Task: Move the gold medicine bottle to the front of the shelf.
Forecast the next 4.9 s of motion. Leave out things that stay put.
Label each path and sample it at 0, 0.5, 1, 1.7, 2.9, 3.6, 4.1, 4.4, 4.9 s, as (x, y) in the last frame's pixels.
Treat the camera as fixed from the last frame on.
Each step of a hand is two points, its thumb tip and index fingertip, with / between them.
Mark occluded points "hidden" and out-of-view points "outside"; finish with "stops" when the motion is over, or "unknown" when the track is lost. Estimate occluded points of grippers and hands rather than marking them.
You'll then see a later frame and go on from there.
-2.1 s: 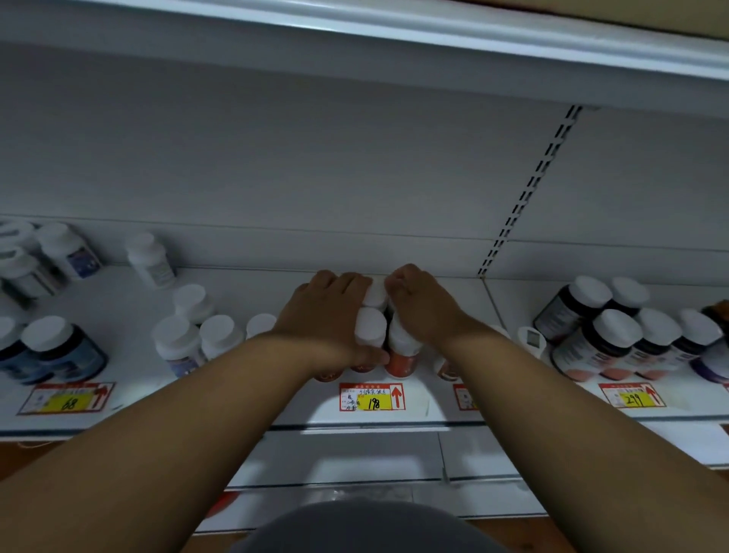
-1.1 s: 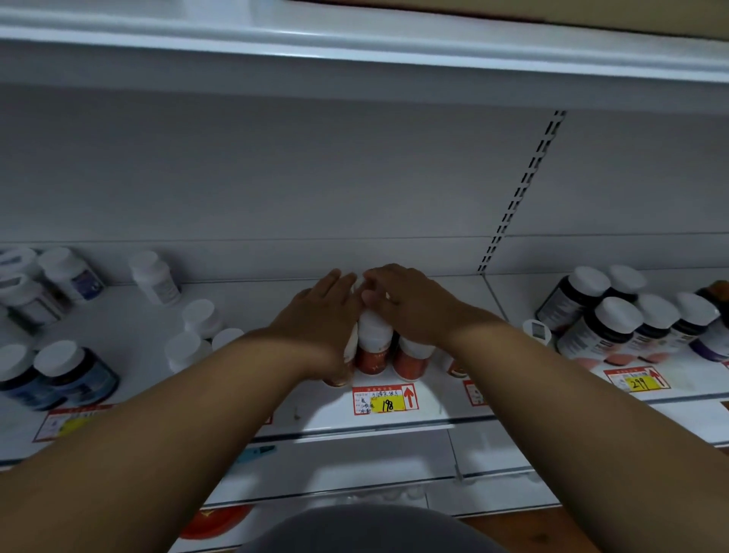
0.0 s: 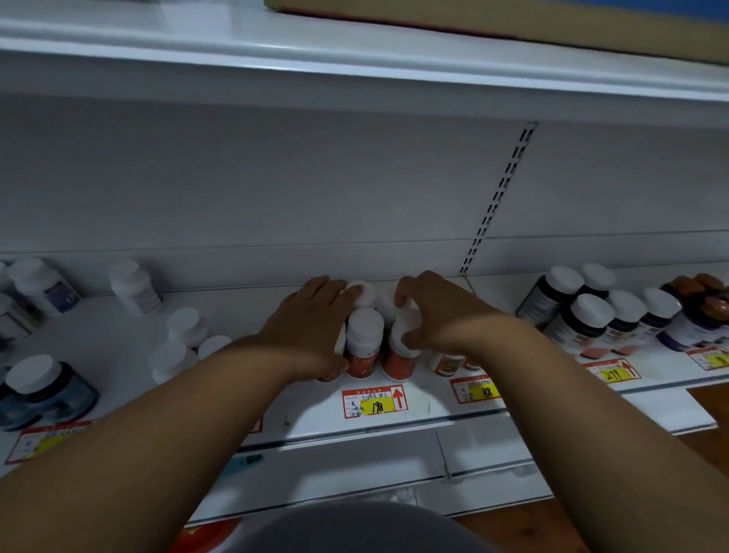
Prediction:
white bottle with purple label: (134, 287) (134, 287) (134, 287) (134, 287) outside outside (171, 324) (193, 308) (193, 323)
left hand: (351, 360)/(358, 276) (365, 352)/(357, 275) (319, 345)/(297, 300) outside outside outside (150, 383)/(140, 335) (221, 370)/(188, 295) (223, 368)/(193, 312)
right hand: (403, 338)/(396, 302) (377, 333)/(390, 291) (343, 295)/(347, 273) outside/(5, 311) outside outside (193, 269)/(202, 265) (214, 285)/(219, 277) (217, 324)/(218, 316)

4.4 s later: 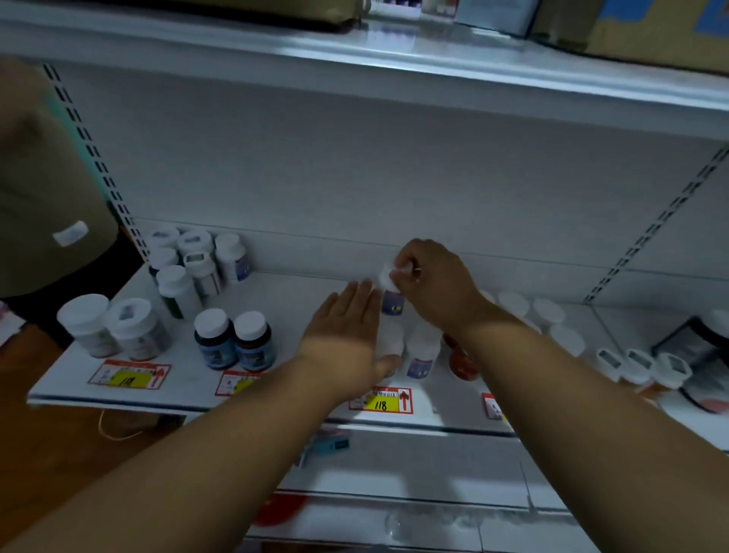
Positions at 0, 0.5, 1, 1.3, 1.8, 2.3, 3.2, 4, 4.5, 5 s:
white bottle with purple label: (392, 291) (383, 307) stops
white bottle with green label: (179, 292) (179, 292) (179, 292) (179, 292) (171, 284) (156, 293) outside outside outside outside
left hand: (397, 350)/(374, 280) (395, 348)/(366, 296) (281, 315)/(270, 286) (154, 295)/(164, 278) (72, 289)/(88, 259) (82, 292)/(146, 273) outside outside outside outside
right hand: (396, 275)/(400, 268) (384, 310)/(387, 303) (309, 282)/(312, 284) (191, 268)/(194, 261) (162, 268)/(172, 262) (148, 259)/(145, 257) outside outside outside outside

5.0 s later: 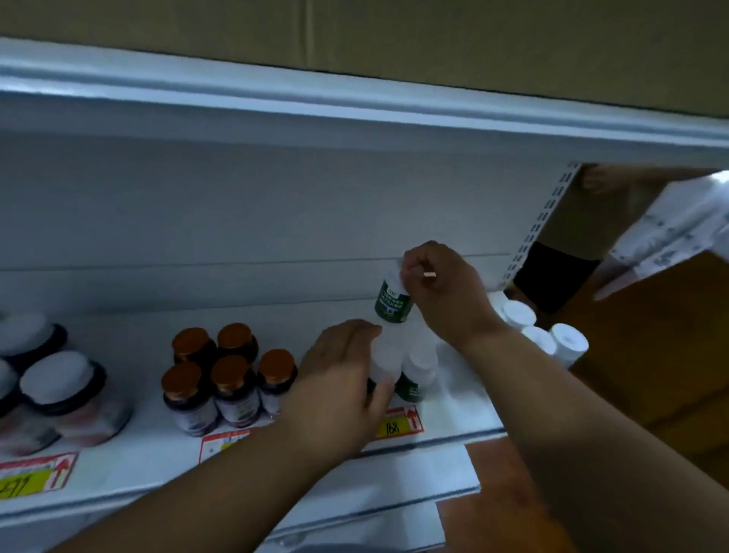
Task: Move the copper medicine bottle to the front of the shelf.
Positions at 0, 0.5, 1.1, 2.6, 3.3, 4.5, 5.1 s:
white bottle with green label: (395, 295) (375, 332) (377, 336) hidden hidden hidden hidden
left hand: (389, 375)/(373, 329) (390, 372)/(348, 342) (390, 376)/(352, 333) unknown
right hand: (407, 269)/(406, 269) (376, 332)/(365, 318) (375, 315)/(376, 324) unknown

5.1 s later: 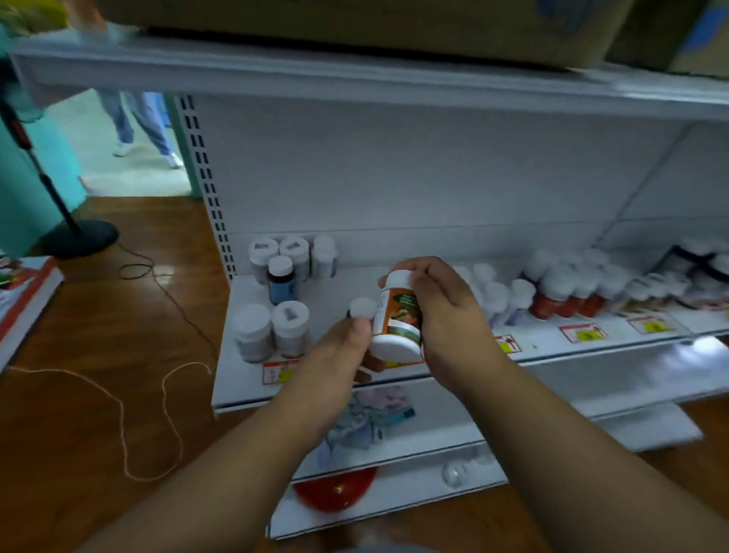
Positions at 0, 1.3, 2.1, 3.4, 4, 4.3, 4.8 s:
small white bottle with orange label: (399, 317) outside (626, 274) stops
dark bottle with blue label: (281, 280) (281, 280) (281, 280) (281, 280) (281, 280) (282, 286) (316, 250)
left hand: (360, 303)/(383, 332) outside/(720, 284) (705, 303)/(654, 286) (588, 346)/(560, 324) (376, 318)/(352, 308) (301, 306)/(284, 295) (289, 289)/(290, 276)
right hand: (410, 274)/(395, 278) outside (626, 276)/(628, 268) (599, 298)/(599, 290) (342, 270)/(332, 257) (284, 271)/(272, 264) (316, 221)/(321, 213)

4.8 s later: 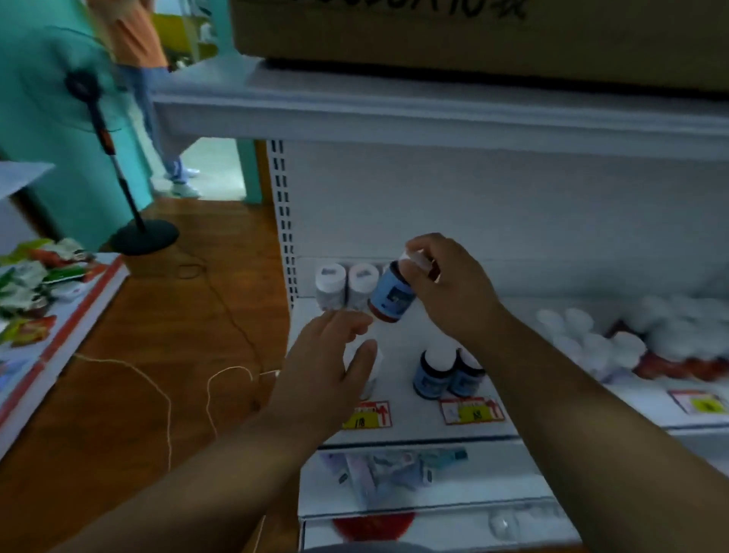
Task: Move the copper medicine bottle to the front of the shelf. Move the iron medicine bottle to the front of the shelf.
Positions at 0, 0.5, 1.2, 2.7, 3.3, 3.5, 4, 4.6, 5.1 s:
dark bottle with blue label: (396, 287) (537, 341) (498, 365) (495, 370) stops
white bottle with purple label: (396, 284) (396, 284) (396, 284) (420, 288) outside outside outside (625, 313) (602, 329)
left hand: (376, 339)/(372, 320) (495, 358)/(483, 327) (471, 385)/(462, 342) (420, 312)/(399, 268) outside outside outside (652, 359)/(597, 302) (634, 360)/(593, 307)
right hand: (404, 259)/(407, 249) (542, 305)/(545, 294) (501, 355)/(498, 340) (431, 266)/(440, 265) outside outside outside (626, 303)/(638, 298) (608, 319)/(607, 314)

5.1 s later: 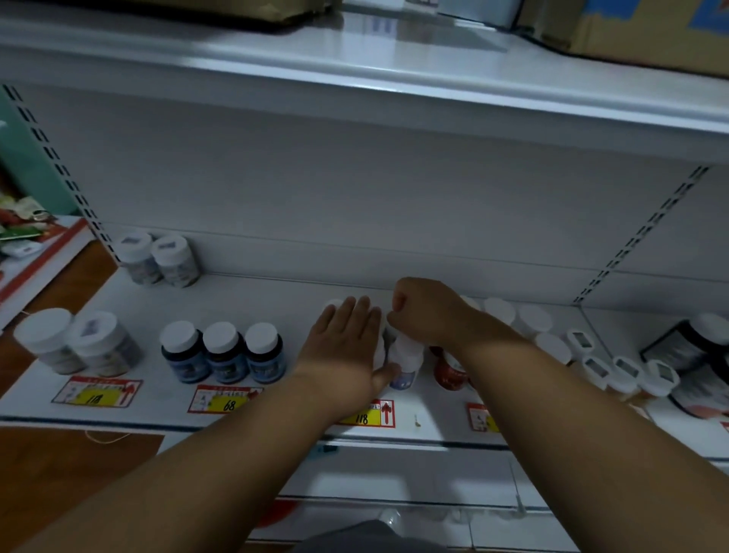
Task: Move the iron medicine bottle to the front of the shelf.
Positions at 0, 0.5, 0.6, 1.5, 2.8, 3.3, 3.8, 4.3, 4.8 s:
white bottle with purple label: (394, 324) hidden hidden hidden (368, 317) stops
white jar with gold label: (175, 260) (175, 260) (175, 260) (175, 261) (78, 295) (105, 301) (141, 294) (144, 339) (139, 342)
left hand: (397, 360)/(377, 299) (297, 337)/(285, 294) (259, 337)/(242, 291) (58, 283)/(60, 243) outside/(44, 282) outside/(52, 275) (95, 351)/(103, 313) (75, 341)/(91, 309) (71, 343)/(91, 306)
right hand: (393, 313)/(399, 308) (311, 277)/(317, 275) (267, 280)/(275, 278) (153, 256)/(172, 239) outside/(39, 253) (26, 226)/(94, 257) (110, 270)/(120, 261) (108, 342)/(117, 310) (79, 339)/(114, 306)

